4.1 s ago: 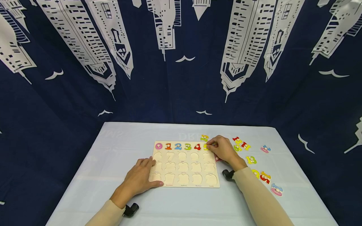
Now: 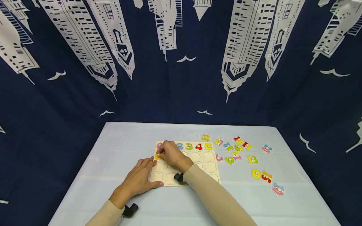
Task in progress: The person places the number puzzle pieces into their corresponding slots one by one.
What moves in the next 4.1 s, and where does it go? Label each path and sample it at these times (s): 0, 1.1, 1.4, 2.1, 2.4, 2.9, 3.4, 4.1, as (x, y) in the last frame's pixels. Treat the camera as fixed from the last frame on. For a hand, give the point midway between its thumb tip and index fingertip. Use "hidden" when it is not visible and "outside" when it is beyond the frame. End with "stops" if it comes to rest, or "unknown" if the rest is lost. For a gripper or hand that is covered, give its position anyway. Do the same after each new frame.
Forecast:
right hand: (162, 154) (164, 155) (170, 156) (195, 158) (205, 160) (217, 162) (230, 164) (243, 166)

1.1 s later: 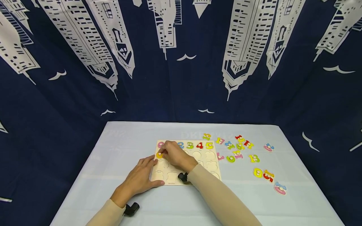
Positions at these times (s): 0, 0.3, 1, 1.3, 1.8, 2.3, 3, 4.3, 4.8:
pink number 7 puzzle piece: (220, 156) (220, 156) (220, 156) (220, 156) (220, 156) (220, 156) (220, 156) (218, 154) (196, 152)
right hand: (165, 154) (171, 155) (196, 157) (206, 159) (218, 161) (231, 163) (244, 165) (223, 156) (201, 151)

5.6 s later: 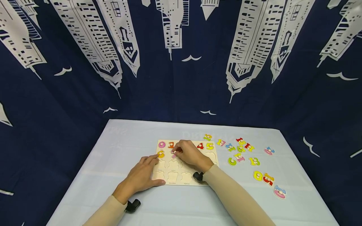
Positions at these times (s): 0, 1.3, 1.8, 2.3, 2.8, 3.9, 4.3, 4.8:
yellow number 8 puzzle piece: (258, 176) (258, 176) (258, 176) (258, 176) (258, 176) (217, 162) (193, 157) (186, 156)
right hand: (178, 152) (189, 153) (227, 159) (261, 174) (261, 175) (220, 161) (197, 156) (189, 155)

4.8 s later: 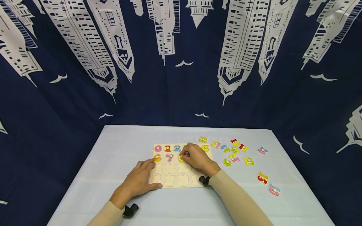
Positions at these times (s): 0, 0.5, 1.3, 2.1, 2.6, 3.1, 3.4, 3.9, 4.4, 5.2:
green number 9 puzzle piece: (227, 162) (227, 162) (227, 162) (226, 162) (225, 162) (223, 161) (223, 161) (211, 158) (195, 157) (193, 157)
right hand: (185, 157) (184, 157) (186, 158) (217, 157) (228, 163) (227, 162) (227, 161) (216, 158) (201, 158) (197, 158)

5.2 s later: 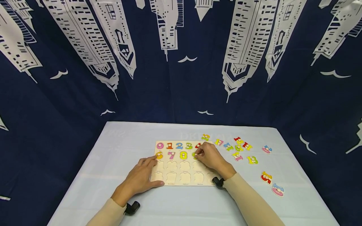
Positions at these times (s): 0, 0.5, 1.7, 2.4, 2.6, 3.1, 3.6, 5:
blue and pink number 10 puzzle piece: (278, 190) (278, 190) (278, 190) (278, 190) (278, 190) (277, 183) (264, 168) (208, 156)
right hand: (200, 156) (205, 157) (244, 160) (274, 173) (277, 180) (277, 181) (264, 168) (212, 156)

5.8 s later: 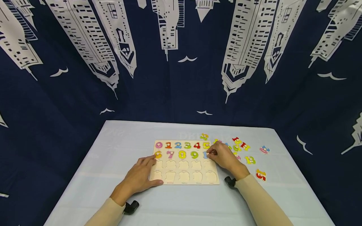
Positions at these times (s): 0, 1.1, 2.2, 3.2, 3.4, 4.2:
yellow and red number 11 puzzle piece: (245, 146) (244, 146) (227, 149) (163, 164) (160, 164) (158, 164)
right hand: (211, 155) (248, 146) (228, 149) (165, 164) stops

